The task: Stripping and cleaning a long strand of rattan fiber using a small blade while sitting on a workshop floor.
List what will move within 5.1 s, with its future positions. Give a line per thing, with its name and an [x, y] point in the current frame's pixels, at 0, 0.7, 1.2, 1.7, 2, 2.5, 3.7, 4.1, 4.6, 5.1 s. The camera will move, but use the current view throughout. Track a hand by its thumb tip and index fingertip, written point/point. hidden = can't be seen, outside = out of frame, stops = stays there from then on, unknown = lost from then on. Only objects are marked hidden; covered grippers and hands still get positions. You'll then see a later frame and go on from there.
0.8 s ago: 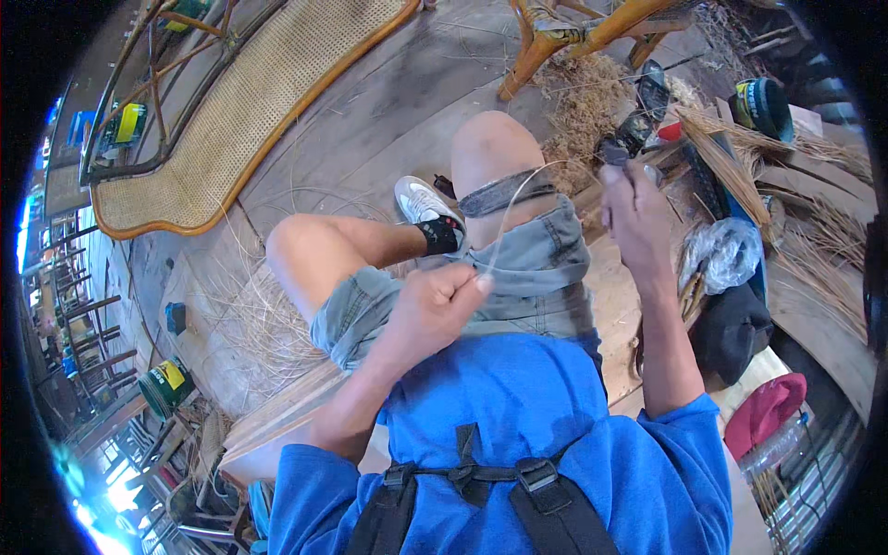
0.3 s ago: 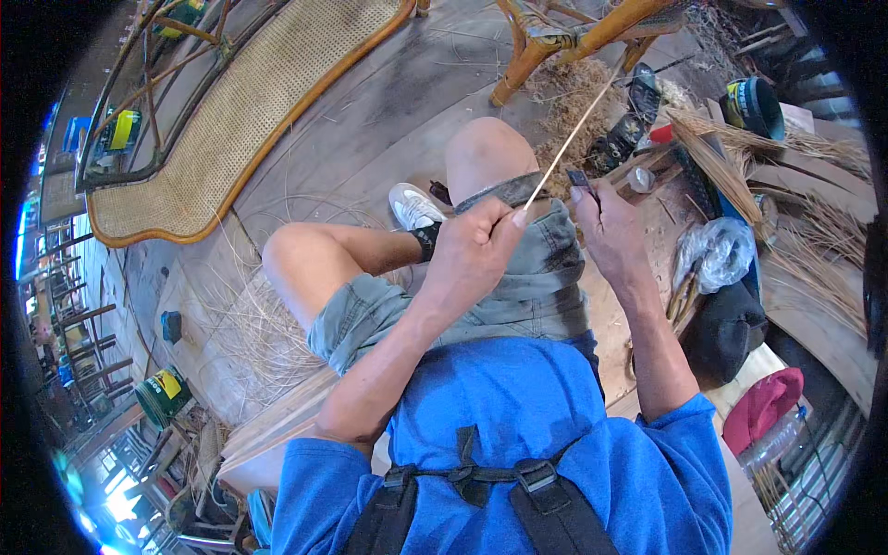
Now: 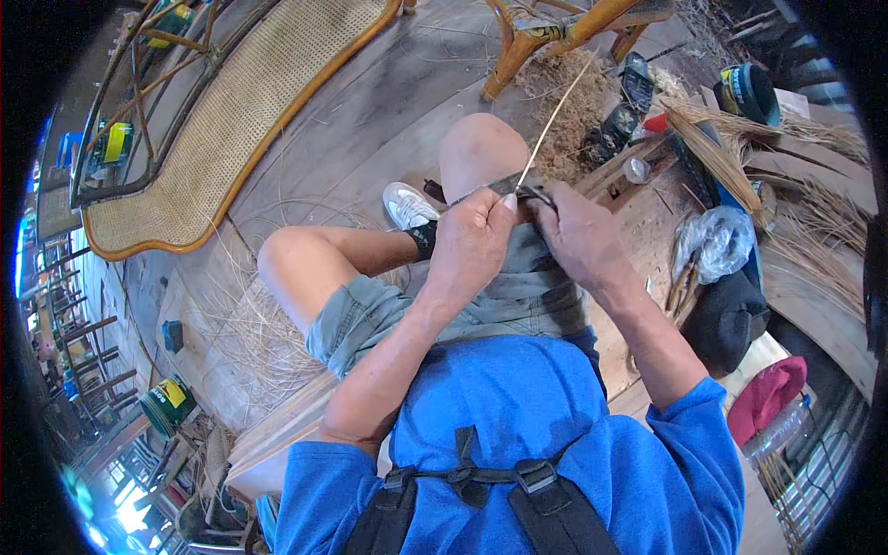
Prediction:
long thin rattan strand: [548, 125] [529, 163] [560, 175] [534, 167] [547, 138] [483, 201] [493, 177] [484, 204] [473, 217] [507, 215]
small dark knife: [540, 197] [532, 195] [558, 231] [589, 165] [551, 195] [504, 195] [536, 171] [509, 196] [546, 278] [530, 351]
left hand: [508, 201]/[500, 220] [472, 269]/[463, 280] [477, 300]/[476, 313] [464, 281]/[462, 302] [509, 213]/[497, 238] [405, 347]/[400, 371] [467, 241]/[456, 262] [423, 318]/[413, 340] [427, 332]/[438, 333] [437, 332]/[443, 335]
right hand: [541, 203]/[558, 205] [531, 203]/[551, 205] [534, 222]/[525, 226] [572, 170]/[571, 176] [547, 202]/[559, 200] [509, 205]/[525, 206] [538, 177]/[550, 187] [514, 206]/[532, 202] [520, 284]/[521, 274] [468, 313]/[466, 304]

